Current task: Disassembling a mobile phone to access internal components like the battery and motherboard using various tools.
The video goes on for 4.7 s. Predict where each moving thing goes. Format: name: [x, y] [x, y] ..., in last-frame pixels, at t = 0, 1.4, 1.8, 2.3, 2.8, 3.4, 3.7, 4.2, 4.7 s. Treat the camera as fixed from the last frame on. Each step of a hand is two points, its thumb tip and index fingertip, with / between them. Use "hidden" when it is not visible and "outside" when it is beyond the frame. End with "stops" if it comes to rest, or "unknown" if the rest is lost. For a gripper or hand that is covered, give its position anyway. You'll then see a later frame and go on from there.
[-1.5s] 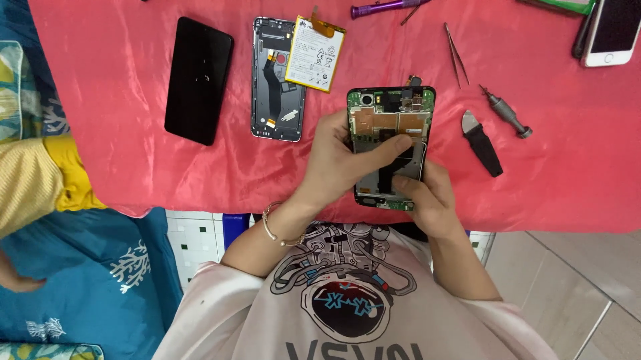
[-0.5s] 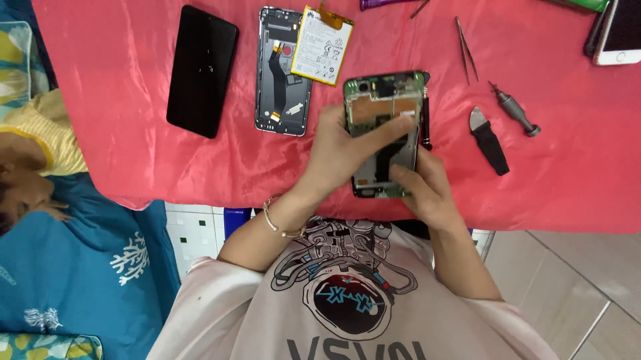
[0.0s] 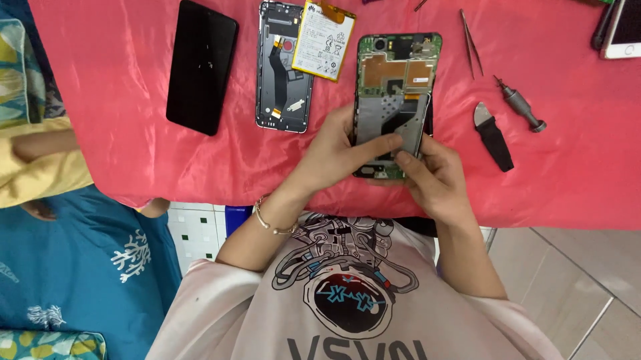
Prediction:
opened phone with exposed motherboard: [395, 107] [389, 106] [405, 95] [371, 92] [377, 96] [403, 79] [443, 89] [440, 93] [434, 109]
left hand: [394, 144]/[399, 117] [392, 125]/[388, 94] [403, 136]/[360, 50] [354, 119]/[388, 47] [329, 102]/[369, 81] [371, 101]/[393, 62] [418, 121]/[420, 62] [440, 177]/[436, 120] [436, 168]/[447, 122]
right hand: [404, 154]/[395, 142] [388, 153]/[390, 130] [394, 146]/[406, 123] [360, 176]/[393, 117] [359, 169]/[386, 133] [407, 134]/[430, 76] [465, 116]/[454, 114] [488, 110]/[465, 98] [482, 126]/[451, 86]

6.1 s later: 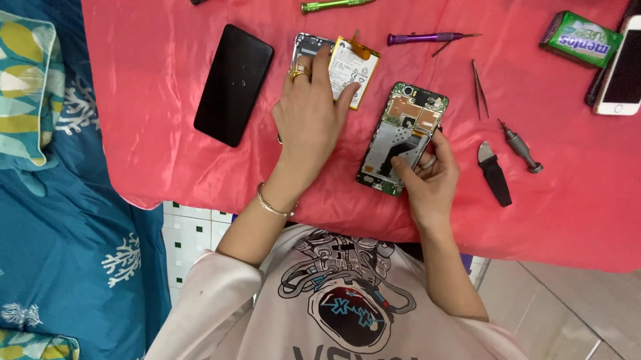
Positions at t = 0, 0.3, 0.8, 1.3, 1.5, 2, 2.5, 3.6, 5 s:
opened phone with exposed motherboard: [402, 138] [399, 136] [411, 132] [418, 130] [423, 129] [420, 139] [414, 144] [393, 154] [397, 155]
white battery with yellow edges: [352, 72] [357, 74] [406, 147] [408, 146] [413, 146] [409, 159] [403, 164] [386, 173] [392, 173]
left hand: [354, 85]/[326, 51] [353, 80]/[339, 56] [393, 157]/[388, 124] [401, 152]/[391, 120] [399, 147]/[397, 115] [401, 169]/[394, 122] [399, 141]/[400, 129] [385, 146]/[379, 151] [385, 152]/[381, 151]
right hand: [393, 159]/[425, 121] [400, 160]/[419, 126] [425, 146]/[435, 115] [412, 154]/[441, 115] [410, 153]/[444, 113] [410, 168]/[443, 126] [407, 177]/[437, 136] [386, 180]/[410, 142] [386, 173]/[408, 147]

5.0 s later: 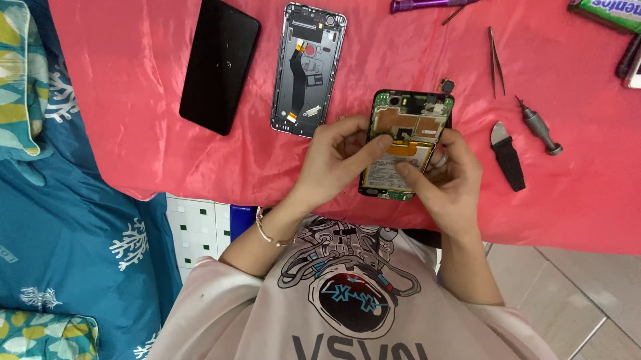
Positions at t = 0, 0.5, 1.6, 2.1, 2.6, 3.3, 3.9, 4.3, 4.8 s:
opened phone with exposed motherboard: [405, 144] [402, 124] [404, 119] [398, 125] [395, 114] stops
white battery with yellow edges: [398, 166] [397, 146] [400, 133] [397, 138] [391, 131] stops
black flex cable: [298, 83] [298, 83] [298, 83] [305, 71] [302, 99] [385, 137] stops
left hand: [390, 144]/[386, 141] [392, 142]/[388, 142] [300, 84]/[293, 64] [308, 62]/[304, 56] [304, 69]/[304, 44] [371, 106]/[372, 96] [376, 102]/[368, 98] [372, 100]/[364, 92] [377, 100]/[368, 88]
right hand: [391, 164]/[417, 135] [390, 168]/[404, 147] [399, 146]/[402, 146] [415, 154]/[428, 145] [438, 154]/[447, 142] [395, 147]/[394, 141] stops

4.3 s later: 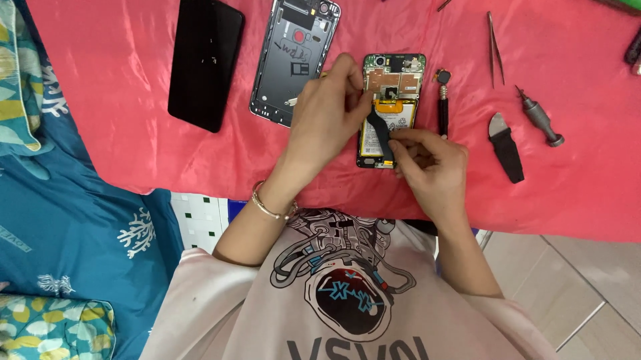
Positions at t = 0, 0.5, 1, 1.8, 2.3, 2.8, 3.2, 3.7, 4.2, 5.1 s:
left hand: [367, 97]/[356, 89] [372, 96]/[361, 85] [375, 94]/[365, 85] [390, 157]/[378, 135] [382, 159]/[377, 130] [381, 150]/[382, 123] [384, 135]/[377, 103] [377, 122]/[376, 93] [359, 123]/[371, 91] [360, 122]/[377, 88]
right hand: [394, 148]/[395, 138] [393, 148]/[392, 139] [395, 152]/[397, 137] [402, 157]/[406, 149] [408, 153]/[404, 149] [412, 147]/[406, 144] [407, 147]/[407, 138] [396, 121]/[396, 102] [392, 115]/[390, 90] [398, 123]/[399, 95]

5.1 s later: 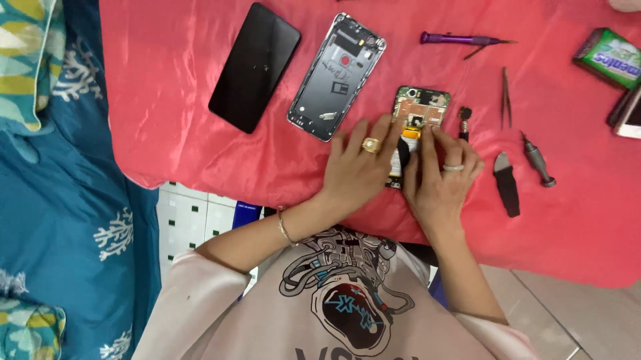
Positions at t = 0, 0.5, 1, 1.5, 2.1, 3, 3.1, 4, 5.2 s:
opened phone with exposed motherboard: [414, 137] [414, 137] [414, 137] [414, 137] [408, 146] [420, 147] [420, 148] [426, 151] [429, 159]
white battery with yellow edges: [407, 151] [407, 151] [407, 151] [407, 151] [402, 164] [409, 168] [409, 169] [413, 172] [414, 181]
black flex cable: [403, 153] [403, 153] [403, 153] [403, 153] [401, 164] hidden hidden [405, 177] [405, 183]
small black sensor module: [465, 113] [465, 113] [469, 120] [413, 124] [420, 135] [424, 141] [424, 142] [429, 146] [428, 152]
left hand: [380, 144]/[401, 116] [383, 152]/[395, 120] [396, 148]/[382, 113] [390, 128]/[387, 113] [413, 142]/[412, 119] [416, 151]/[421, 125] [418, 150]/[420, 127] [417, 152]/[422, 134] [416, 157]/[426, 138]
right hand: [414, 149]/[420, 125] [473, 124]/[488, 108] [465, 123]/[468, 119] [418, 132]/[417, 125] [426, 144]/[430, 137] [428, 144]/[432, 140] [426, 145]/[433, 143] [436, 145]/[440, 144] [431, 158]/[467, 127]

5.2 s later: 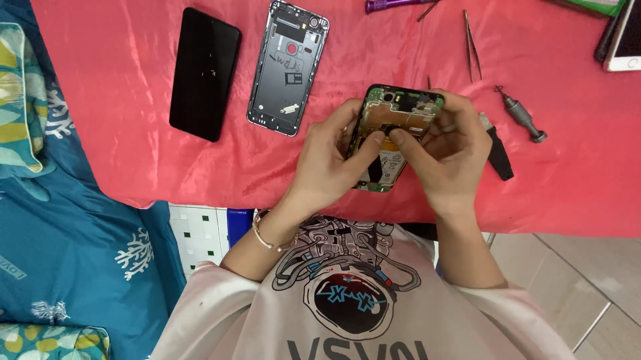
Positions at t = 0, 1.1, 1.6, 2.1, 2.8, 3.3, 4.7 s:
opened phone with exposed motherboard: [394, 137] [382, 132] [383, 141] [380, 136] [375, 127] stops
white battery with yellow edges: [385, 163] [376, 155] [378, 159] [377, 151] [374, 143] stops
black flex cable: [375, 166] [371, 157] [374, 159] [370, 152] [369, 145] stops
small black sensor module: [389, 131] [384, 116] [383, 123] [379, 121] [377, 109] stops
black precision screwdriver: [426, 145] [426, 145] [426, 145] [426, 145] [445, 140] [446, 129] [451, 141]
left hand: [376, 138]/[383, 117] [376, 115]/[379, 102] [377, 130]/[384, 108] [374, 141]/[360, 103] [371, 136]/[371, 113] [376, 139]/[373, 109] [288, 144]/[275, 117]
right hand: [397, 136]/[427, 96] [391, 125]/[400, 113] [377, 129]/[394, 126] [380, 131]/[396, 130] [437, 141]/[443, 137] [442, 140]/[453, 129] [459, 142]/[461, 127]

